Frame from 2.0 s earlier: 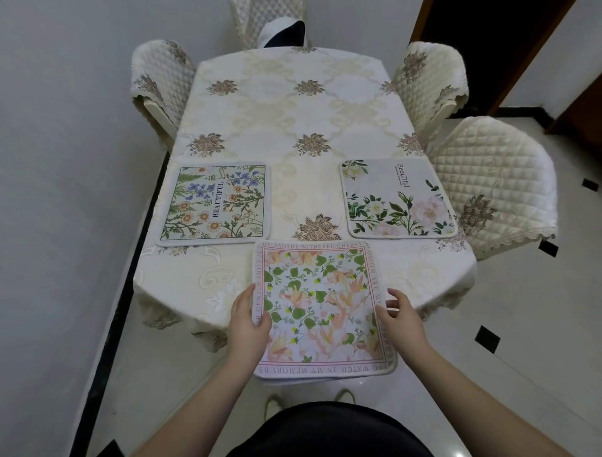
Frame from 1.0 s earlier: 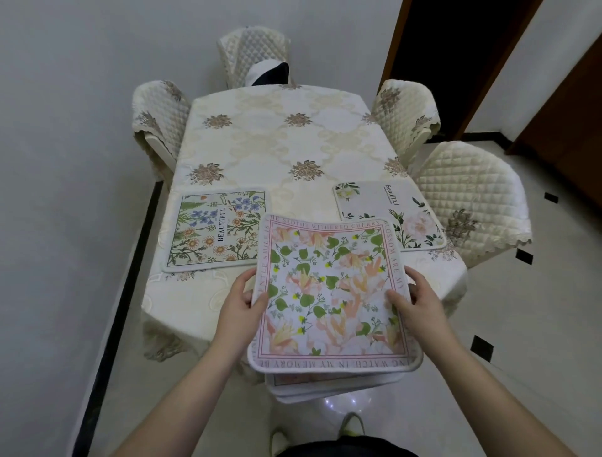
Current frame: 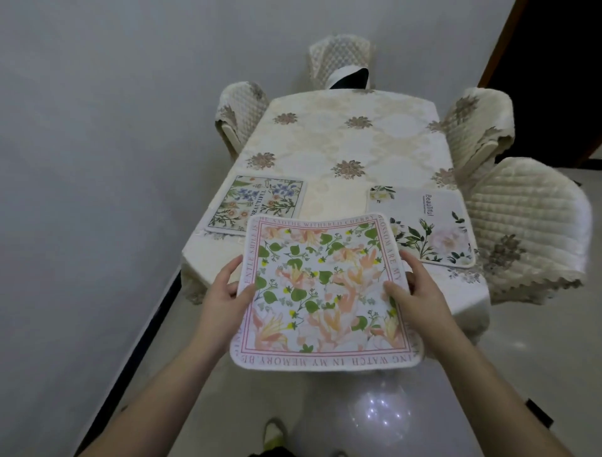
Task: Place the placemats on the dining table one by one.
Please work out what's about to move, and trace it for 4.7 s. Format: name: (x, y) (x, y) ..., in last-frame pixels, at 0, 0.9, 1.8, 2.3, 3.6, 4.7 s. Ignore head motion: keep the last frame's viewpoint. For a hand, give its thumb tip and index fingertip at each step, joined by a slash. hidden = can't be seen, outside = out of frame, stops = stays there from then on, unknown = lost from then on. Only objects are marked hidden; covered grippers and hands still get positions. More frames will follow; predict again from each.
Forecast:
peach lily placemat with lettered border: (323, 287) (134, 346) outside (32, 278) (68, 190) (132, 128)
left hand: (255, 286)/(245, 255) (52, 382)/(30, 358) outside outside (22, 194)/(19, 179) (101, 128)/(99, 117)
right hand: (386, 284)/(393, 251) (192, 304)/(193, 268) (60, 323)/(47, 295) (97, 248)/(99, 225) (110, 182)/(122, 164) (162, 126)/(171, 112)

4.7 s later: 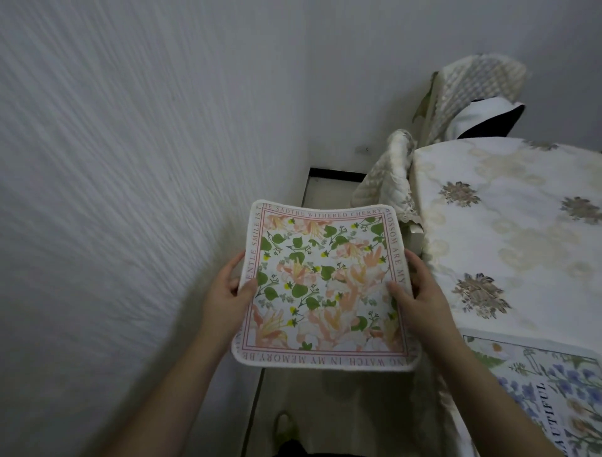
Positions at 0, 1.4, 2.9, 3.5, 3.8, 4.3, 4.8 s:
peach lily placemat with lettered border: (324, 282) (422, 151) (504, 212) (481, 216) (478, 221) stops
left hand: (256, 279)/(245, 249) (380, 131)/(380, 113) (487, 178)/(502, 169) (473, 187)/(487, 184) (467, 189)/(482, 188) (466, 192)/(479, 192) (478, 187)/(478, 187)
right hand: (390, 282)/(401, 249) (472, 164)/(492, 150) (511, 256)/(541, 263) (479, 252)/(502, 261) (483, 259)/(503, 266) (482, 262)/(494, 266) (483, 249)/(501, 256)

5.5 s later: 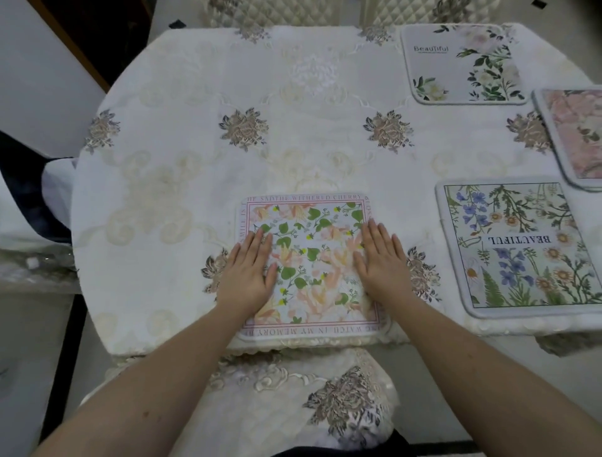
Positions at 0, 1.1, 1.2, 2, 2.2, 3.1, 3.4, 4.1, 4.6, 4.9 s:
peach lily placemat with lettered border: (309, 262) (309, 256) (309, 256) (309, 265) (308, 268) (305, 260) (305, 260) (303, 244) stops
left hand: (273, 262)/(266, 233) (294, 296)/(291, 264) (304, 304)/(299, 272) (288, 232)/(287, 210) (274, 223)/(272, 201) (299, 267)/(283, 234) (301, 323)/(297, 285) (308, 333)/(312, 295) (454, 348)/(439, 313) outside/(595, 337)
right hand: (358, 251)/(365, 224) (304, 303)/(310, 268) (305, 322)/(310, 276) (298, 242)/(299, 214) (286, 224)/(284, 200) (329, 274)/(341, 240) (335, 326)/(331, 286) (358, 351)/(370, 310) (532, 393)/(554, 358) outside

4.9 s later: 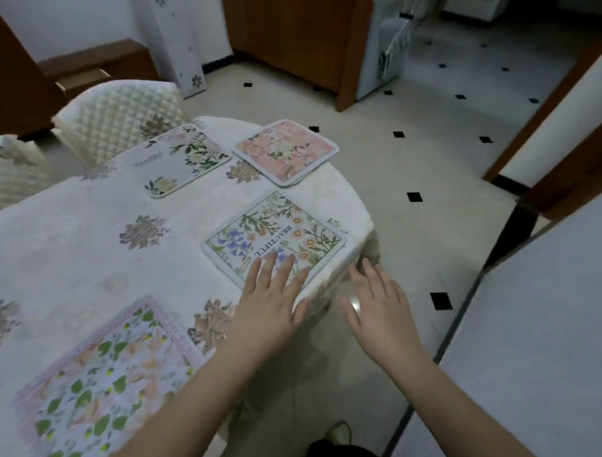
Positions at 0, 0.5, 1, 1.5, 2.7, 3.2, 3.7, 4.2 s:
left hand: (302, 298)/(295, 278) (392, 244)/(384, 226) (434, 200)/(437, 179) (467, 163)/(461, 150) (430, 76)/(417, 76) (404, 53)/(385, 55) (361, 66)/(344, 72) (312, 71)/(297, 78)
right hand: (346, 298)/(356, 273) (425, 251)/(434, 233) (469, 215)/(484, 201) (502, 173)/(511, 164) (449, 81)/(446, 79) (419, 61)/(410, 62) (380, 56)/(368, 60) (325, 63)/(313, 66)

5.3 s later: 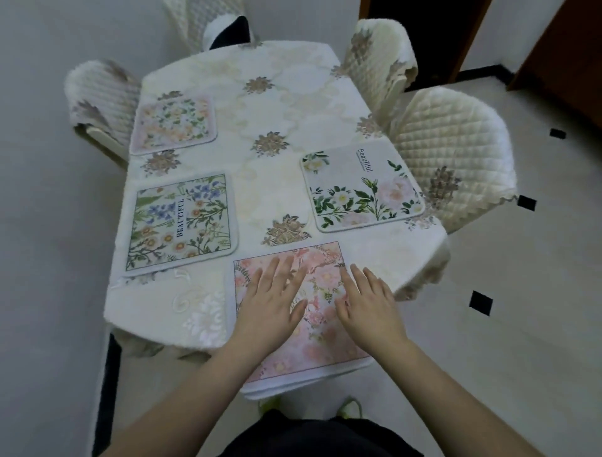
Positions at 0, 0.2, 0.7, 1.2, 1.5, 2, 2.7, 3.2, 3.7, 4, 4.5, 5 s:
pink rose placemat with oval label: (303, 306) (303, 306) (303, 306) (303, 306) (303, 306) (303, 306) (294, 306) (294, 306) (286, 293) (272, 272) (269, 249) (378, 256)
left hand: (301, 301)/(297, 272) (290, 316)/(284, 292) (261, 332)/(261, 303) (262, 343)/(260, 322) (251, 341)/(248, 327) (248, 328)/(242, 307) (228, 318)/(223, 296) (240, 317)/(223, 293) (224, 302)/(209, 275) (199, 281)/(183, 253) (178, 250)/(163, 215) (276, 238)/(270, 199)
right hand: (340, 298)/(344, 269) (324, 307)/(325, 280) (307, 316)/(313, 289) (329, 323)/(332, 298) (344, 310)/(345, 285) (344, 307)/(348, 280) (358, 292)/(360, 272) (343, 299)/(353, 270) (339, 283)/(349, 251) (335, 265)/(344, 232) (348, 254)/(364, 218) (485, 286)/(512, 243)

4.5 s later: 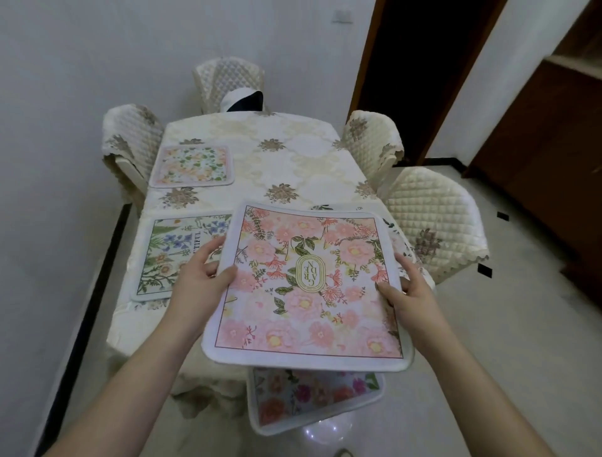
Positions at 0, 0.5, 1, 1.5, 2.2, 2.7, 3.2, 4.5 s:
pink rose placemat with oval label: (310, 274) (406, 284) outside outside outside outside outside (539, 123)
left hand: (235, 266)/(226, 235) (329, 262)/(326, 230) (533, 298)/(528, 262) outside outside outside outside (516, 111)/(510, 100)
right hand: (378, 283)/(391, 255) (491, 309)/(506, 279) outside outside outside outside outside (578, 124)/(580, 114)

